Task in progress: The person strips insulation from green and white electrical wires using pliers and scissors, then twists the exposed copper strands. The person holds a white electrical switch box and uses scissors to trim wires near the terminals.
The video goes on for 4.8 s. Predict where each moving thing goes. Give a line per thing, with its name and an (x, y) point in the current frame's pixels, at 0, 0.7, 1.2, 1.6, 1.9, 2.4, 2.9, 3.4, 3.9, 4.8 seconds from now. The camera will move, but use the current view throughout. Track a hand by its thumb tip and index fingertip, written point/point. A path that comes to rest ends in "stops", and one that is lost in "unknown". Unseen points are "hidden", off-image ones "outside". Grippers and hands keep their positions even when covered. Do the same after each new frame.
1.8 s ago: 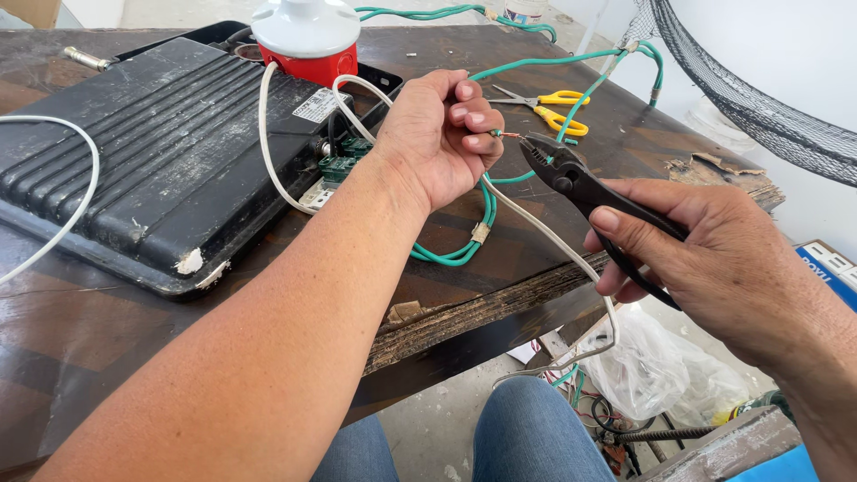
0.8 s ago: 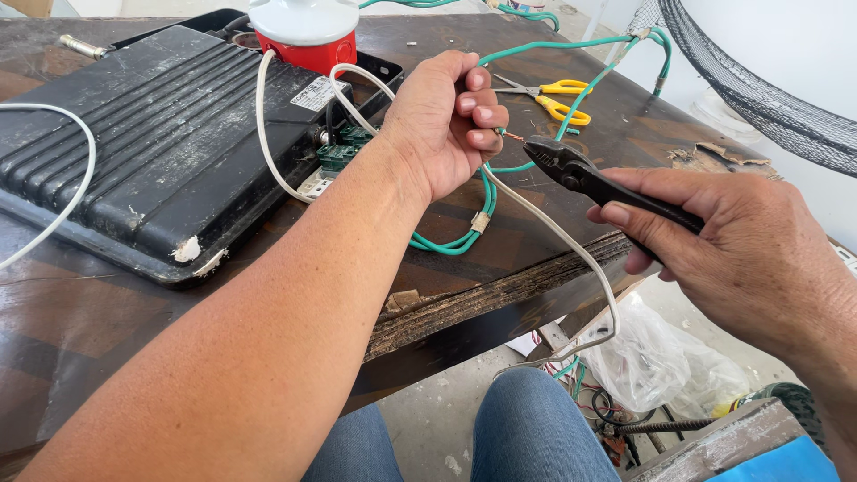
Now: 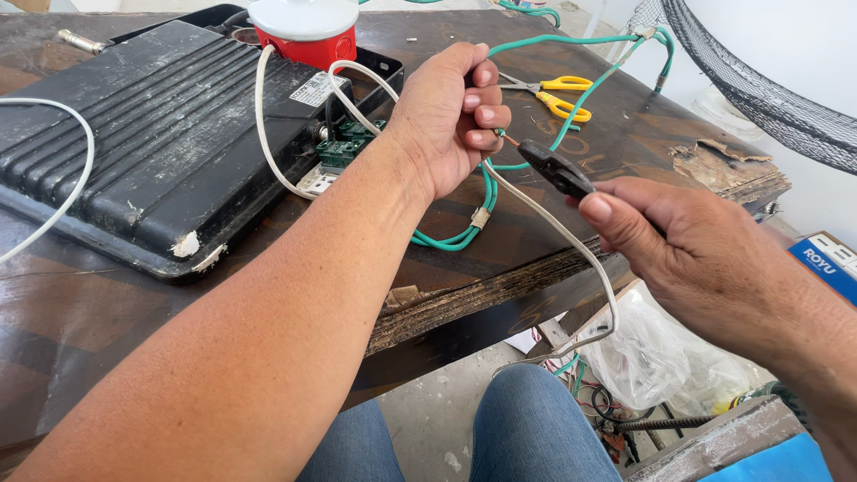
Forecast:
black slip-joint pliers: (578, 186) (565, 188) (553, 189) (535, 171) (546, 168) (564, 162) (674, 192) (588, 226) (619, 200) (631, 199)
green electrical wire: (530, 40) (534, 27) (563, 60) (563, 49) (555, 55) (606, 56) (608, 42) (576, 35) (550, 53) (542, 68)
left hand: (482, 48)/(475, 81) (492, 32)/(503, 77) (590, 83)/(587, 174) (597, 53)/(565, 161) (582, 59)/(560, 140) (526, 45)/(594, 133) (564, 21)/(575, 52) (523, 29)/(528, 60) (494, 46)/(505, 71) (484, 69)/(505, 77)
right hand: (585, 206)/(587, 220) (579, 190)/(593, 261) (557, 131)/(545, 186) (540, 126)/(526, 177) (534, 121)/(532, 172) (565, 109)/(551, 179) (648, 200)/(676, 248) (625, 232)/(589, 287) (613, 230)/(604, 270) (636, 218)/(609, 243)

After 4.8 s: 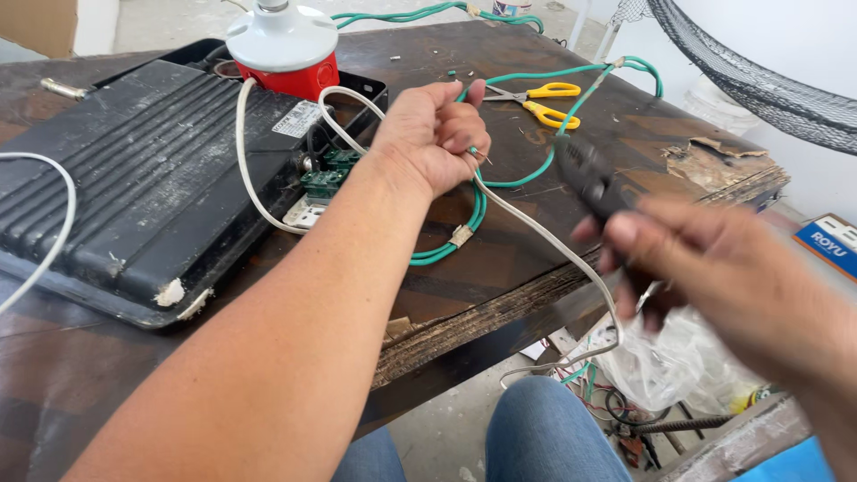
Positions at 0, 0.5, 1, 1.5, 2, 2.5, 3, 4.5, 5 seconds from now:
black slip-joint pliers: (605, 204) (584, 180) stops
yellow-handled scissors: (530, 99) (522, 102) (551, 107) (643, 162) (619, 164) (601, 208) (644, 188) (628, 182) (605, 194)
green electrical wire: (516, 76) (503, 69) (508, 64) (515, 67) (528, 52) (543, 72) (547, 71) (561, 65) (539, 58)
left hand: (460, 81)/(480, 88) (445, 70)/(469, 62) (451, 77)/(475, 69) (454, 81)/(473, 77) (483, 69)/(494, 84) (525, 102)/(530, 112) (555, 97)/(549, 105) (568, 103)/(552, 113) (524, 85)/(520, 92)
right hand: (614, 221)/(591, 246) (570, 118)/(570, 116) (582, 127)/(585, 110) (661, 187)/(691, 170) (659, 199)/(635, 219) (601, 239)/(585, 266) (699, 177)/(583, 238) (605, 200)/(613, 240) (639, 163)/(573, 271)

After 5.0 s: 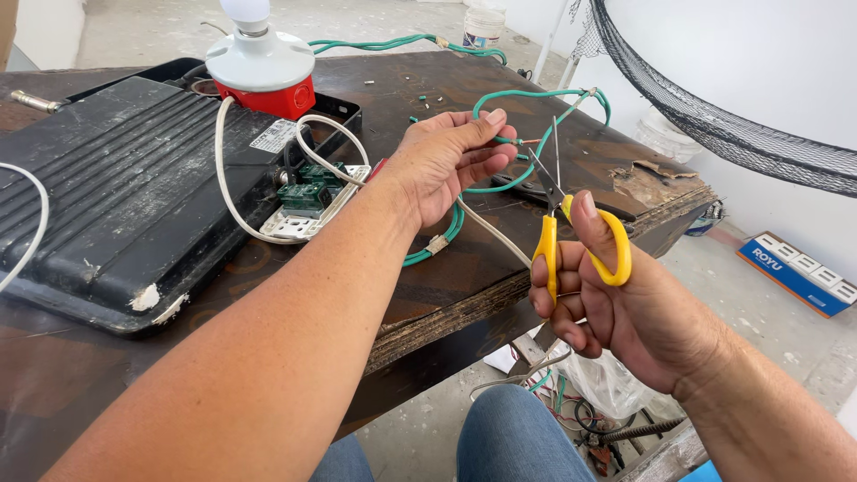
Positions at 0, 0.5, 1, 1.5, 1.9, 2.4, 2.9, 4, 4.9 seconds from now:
black slip-joint pliers: (533, 193) (533, 193) (533, 193) (533, 193) (583, 241) (590, 266) hidden (582, 215) (565, 272)
yellow-handled scissors: (562, 212) (561, 207) (651, 184) (563, 152) (577, 157) stops
green electrical wire: (512, 92) (511, 102) (509, 102) (506, 102) (510, 95) (521, 99) (521, 101) (526, 104) (525, 121)
left hand: (498, 116)/(495, 122) (501, 127)/(495, 132) (461, 106)/(466, 120) (470, 112)/(477, 122) (482, 111)/(488, 128) (482, 111)/(488, 129) (478, 114)/(481, 131) (494, 122)/(494, 140) (482, 129)/(496, 138)
right hand: (596, 186)/(544, 283) (574, 202)/(547, 274) (624, 193)/(667, 190) (561, 190)/(593, 172) (607, 265)/(622, 260) (596, 256)/(578, 261) (588, 203)/(573, 226) (571, 219)/(596, 214) (545, 281)/(576, 304)

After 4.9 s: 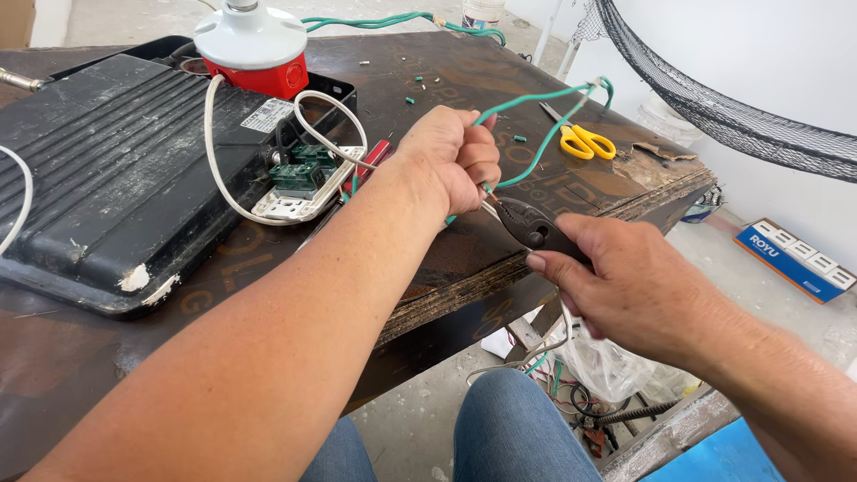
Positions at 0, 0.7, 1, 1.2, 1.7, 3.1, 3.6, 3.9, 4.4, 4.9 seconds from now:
black slip-joint pliers: (556, 238) (597, 230) (600, 219) (605, 211) (595, 203) (579, 228) (560, 218) (558, 247) (564, 297) (570, 229)
green electrical wire: (522, 99) (527, 92) (525, 86) (523, 83) (526, 81) (525, 78) (530, 80) (527, 73) (529, 71) (524, 77)
left hand: (478, 107)/(492, 117) (478, 105)/(507, 109) (480, 92)/(496, 103) (482, 91)/(498, 109) (486, 92)/(500, 113) (469, 89)/(480, 99) (480, 88)/(487, 103) (485, 76)/(494, 93) (476, 79)/(484, 94) (472, 89)/(481, 101)
right hand: (540, 263)/(571, 287) (555, 232)/(548, 246) (588, 248)/(601, 244) (590, 235)/(596, 210) (598, 228)/(601, 212) (559, 249)/(588, 256) (564, 241)/(592, 241) (528, 255)/(551, 290) (552, 282)/(509, 317) (559, 253)/(590, 279)

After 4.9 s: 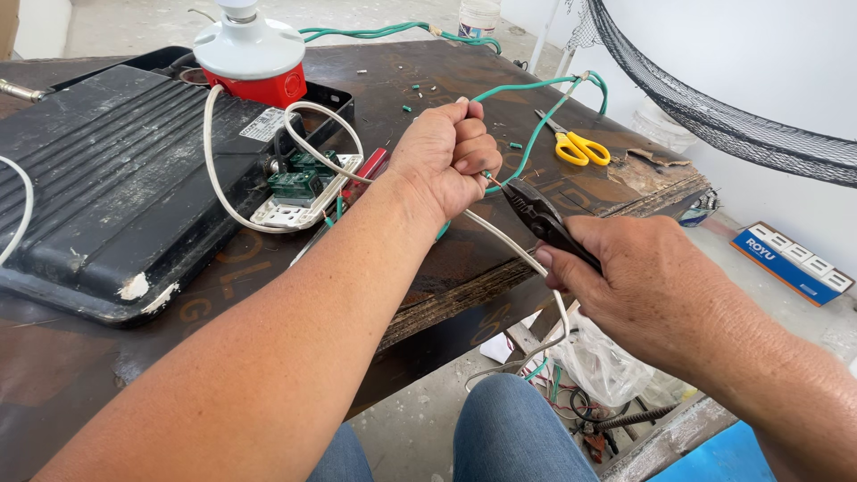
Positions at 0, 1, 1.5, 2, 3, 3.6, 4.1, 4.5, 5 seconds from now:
black slip-joint pliers: (560, 236) (557, 241) (556, 235) (553, 240) (619, 255) (647, 174) (644, 169) (631, 205) (620, 211)
green electrical wire: (513, 87) (511, 92) (510, 92) (510, 91) (522, 74) (534, 84) (539, 92) (507, 89) (514, 92)
left hand: (462, 99)/(472, 111) (465, 104)/(475, 116) (467, 101)/(479, 117) (467, 100)/(481, 116) (478, 88)/(501, 94) (526, 99)/(541, 117) (566, 142)/(566, 156) (521, 102)/(534, 121) (535, 123)/(533, 142)
right hand: (549, 259)/(580, 285) (548, 259)/(588, 317) (539, 252)/(590, 280) (553, 258)/(594, 276) (586, 245)/(560, 262) (592, 180)/(602, 185) (602, 171)/(606, 188) (602, 209)/(585, 221) (589, 230)/(609, 231)

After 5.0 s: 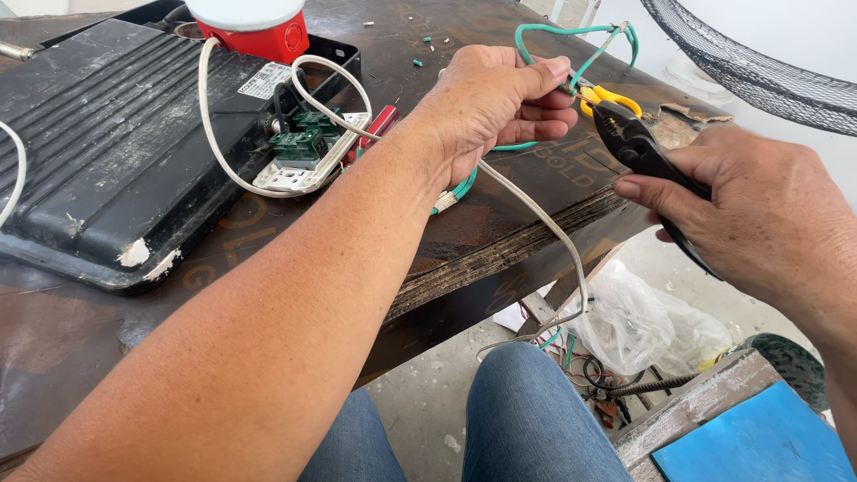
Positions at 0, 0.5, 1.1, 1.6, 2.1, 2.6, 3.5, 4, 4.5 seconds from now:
black slip-joint pliers: (653, 163) (649, 159) (660, 147) (657, 152) (640, 189) (643, 186) (650, 145) (653, 147) (595, 212)
green electrical wire: (540, 27) (545, 24) (553, 25) (555, 25) (564, 9) (556, 30) (552, 35) (563, 39) (563, 63)
left hand: (562, 64)/(558, 87) (568, 66)/(566, 89) (573, 69)/(569, 92) (572, 73)/(571, 97) (572, 62)/(578, 79) (562, 54)/(567, 81) (569, 64)/(553, 103) (576, 77)/(554, 119) (513, 61)/(519, 91)
right hand: (617, 185)/(639, 187) (625, 190)/(658, 200) (647, 174)/(677, 182) (645, 172)/(679, 188) (617, 187)/(620, 233) (642, 194)/(595, 224) (647, 174)/(677, 186) (665, 172)/(683, 162) (595, 234)/(630, 239)

